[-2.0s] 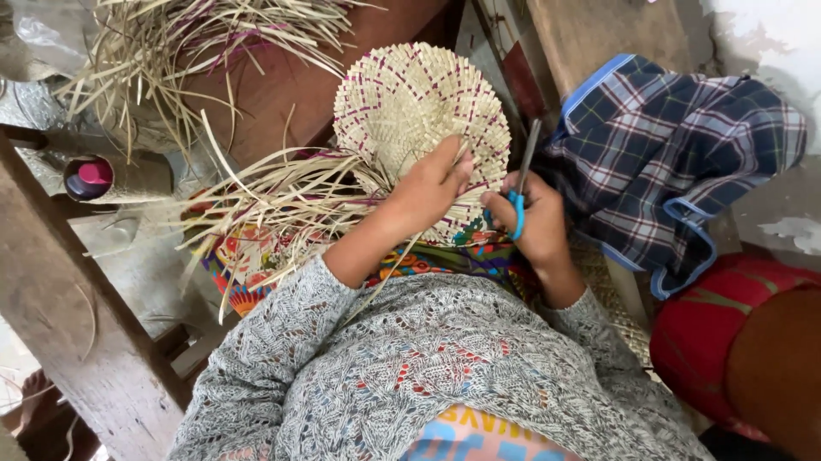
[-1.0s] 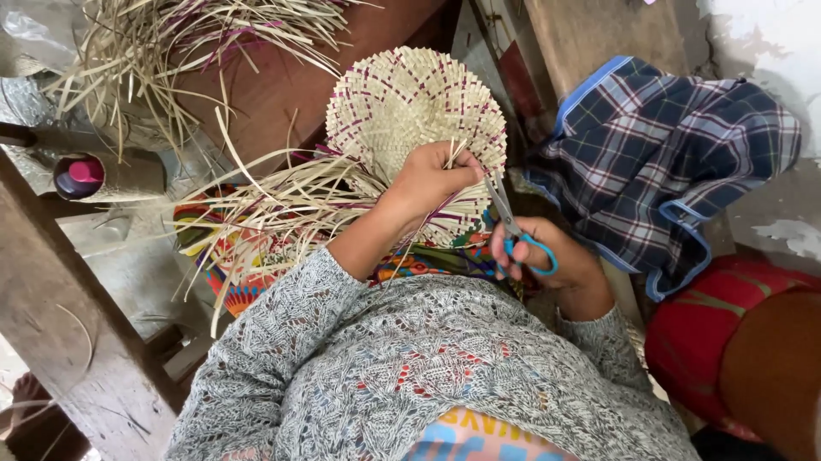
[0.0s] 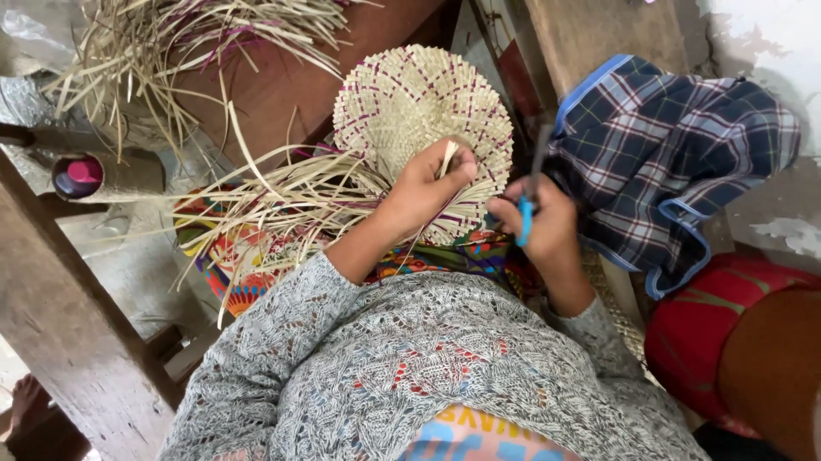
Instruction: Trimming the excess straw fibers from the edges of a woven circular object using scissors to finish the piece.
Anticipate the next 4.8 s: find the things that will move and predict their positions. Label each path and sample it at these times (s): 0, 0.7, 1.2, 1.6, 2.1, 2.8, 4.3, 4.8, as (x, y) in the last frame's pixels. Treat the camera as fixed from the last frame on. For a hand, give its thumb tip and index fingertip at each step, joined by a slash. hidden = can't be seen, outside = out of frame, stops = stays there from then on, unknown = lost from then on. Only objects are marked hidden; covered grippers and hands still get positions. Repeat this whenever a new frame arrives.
blue-handled scissors: (530, 195) (517, 181) (526, 232) (517, 229) (506, 215) (532, 213) (518, 186) (533, 208)
left hand: (477, 167)/(477, 161) (477, 184)/(477, 180) (480, 176)/(481, 171) (482, 177)/(481, 172) (482, 184)/(483, 176) (480, 179)/(481, 175) (467, 185)/(451, 190) (478, 178)/(472, 178)
right hand: (489, 206)/(503, 201) (484, 198)/(494, 196) (512, 254)/(501, 247) (533, 240)/(499, 257) (509, 226)/(487, 237) (494, 227)/(503, 221) (486, 193)/(492, 185) (500, 219)/(504, 214)

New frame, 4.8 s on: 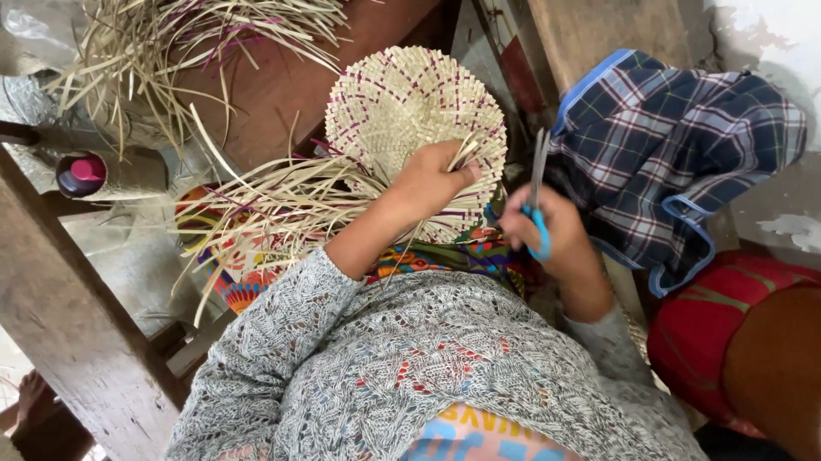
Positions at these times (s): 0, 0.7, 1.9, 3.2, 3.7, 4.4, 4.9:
blue-handled scissors: (534, 205) (499, 212) (521, 176) (500, 210) (499, 216) (509, 224) (525, 177)
right hand: (500, 216)/(504, 212) (512, 217)/(482, 232) (489, 184)/(496, 177) (499, 220)/(484, 236) (508, 225)/(480, 238) (488, 240)/(492, 239) (490, 187)/(498, 179)

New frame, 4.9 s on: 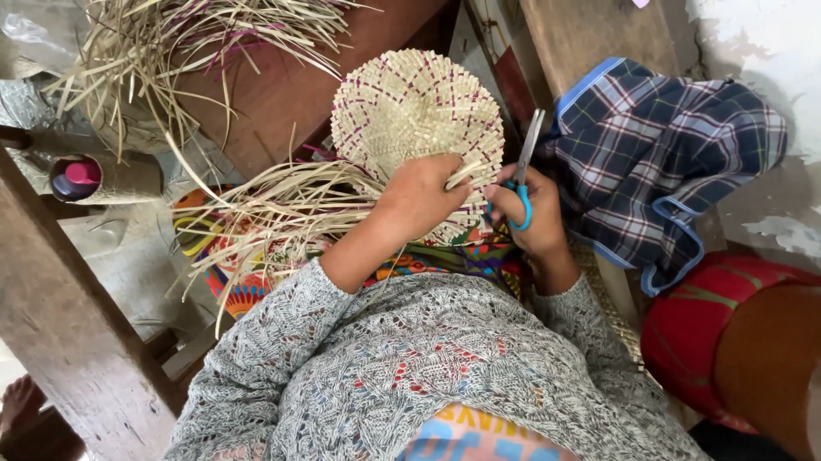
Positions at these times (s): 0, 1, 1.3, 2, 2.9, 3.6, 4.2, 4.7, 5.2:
blue-handled scissors: (520, 181) (508, 237) (504, 223) (501, 218) (517, 196) (516, 164) (531, 197) (508, 219) (502, 207)
left hand: (470, 185)/(461, 184) (479, 179)/(477, 177) (478, 186)/(478, 182) (479, 185)/(474, 184) (478, 183)/(477, 174) (471, 173)/(468, 170) (473, 165)/(466, 170) (471, 169)/(466, 172) (471, 170)/(461, 175)
right hand: (485, 190)/(493, 182) (515, 247)/(488, 258) (508, 231)/(483, 244) (504, 225)/(481, 236) (486, 205)/(494, 200) (487, 183)/(495, 176) (491, 213)/(501, 203) (518, 231)/(492, 243) (512, 222)/(488, 229)

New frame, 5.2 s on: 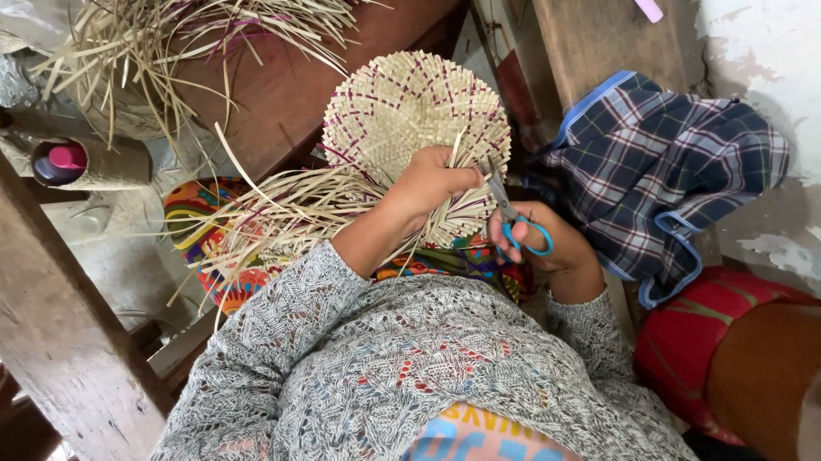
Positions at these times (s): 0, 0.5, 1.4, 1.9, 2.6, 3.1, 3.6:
blue-handled scissors: (508, 213) (508, 211) (534, 182) (527, 188) (525, 191) (520, 243) (508, 226)
round woven straw piece with purple pattern: (417, 145) (416, 145) (438, 139) (435, 137) (430, 142) stops
left hand: (480, 175)/(470, 179) (480, 176)/(474, 178) (477, 197)/(461, 178) (477, 191)/(476, 180) (483, 206)/(478, 187) (478, 191)/(476, 173) (479, 191)/(479, 177)
right hand: (519, 229)/(492, 234) (519, 221)/(497, 239) (493, 190)/(504, 182) (490, 200)/(501, 194) (493, 202)/(501, 191) (531, 263)/(494, 261) (507, 245)/(487, 245)

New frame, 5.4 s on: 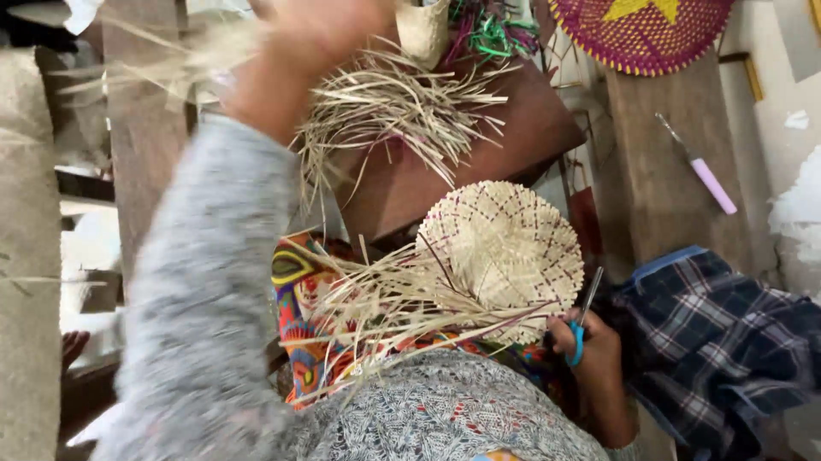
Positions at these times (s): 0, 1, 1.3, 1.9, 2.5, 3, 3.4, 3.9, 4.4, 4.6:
blue-handled scissors: (580, 320) (579, 300) (580, 296) (578, 313) (573, 359) (565, 333) (566, 330) (582, 315) (586, 319) (575, 358)
left hand: (384, 37)/(373, 40) (520, 291)/(516, 287) (541, 278)/(531, 284) (542, 285)/(544, 285) (553, 292)/(551, 290) (552, 293)/(551, 293) (550, 293)/(552, 294) (548, 278)/(547, 277) (548, 289)/(550, 286) (552, 292)/(555, 289)
right hand: (551, 319)/(559, 327) (549, 299)/(557, 290) (547, 297)/(554, 289) (547, 314)/(556, 304) (559, 384)/(546, 366) (562, 351)/(540, 344) (564, 348)/(540, 341) (549, 312)/(560, 308) (543, 318)/(561, 309) (552, 382)/(548, 367)

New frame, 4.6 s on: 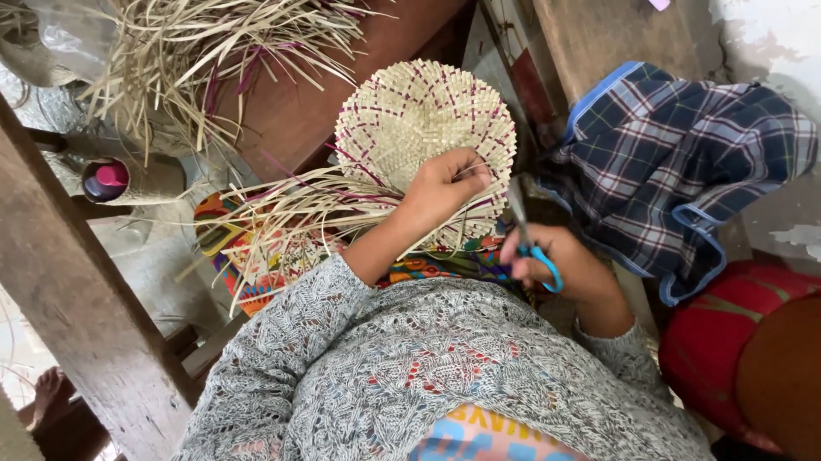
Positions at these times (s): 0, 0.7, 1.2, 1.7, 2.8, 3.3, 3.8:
blue-handled scissors: (526, 242) (514, 225) (525, 225) (529, 190) (529, 180) (539, 212) (515, 226)
left hand: (486, 182)/(488, 178) (488, 189)/(489, 186) (486, 188)/(488, 182) (485, 195)/(479, 195) (479, 189)/(480, 194) (480, 182)/(479, 180) (479, 184)/(478, 180)
right hand: (507, 274)/(503, 260) (518, 243)/(493, 243) (497, 238)/(503, 235) (498, 195)/(505, 189) (494, 195)/(501, 184) (503, 228)/(507, 220) (521, 240)/(497, 249)

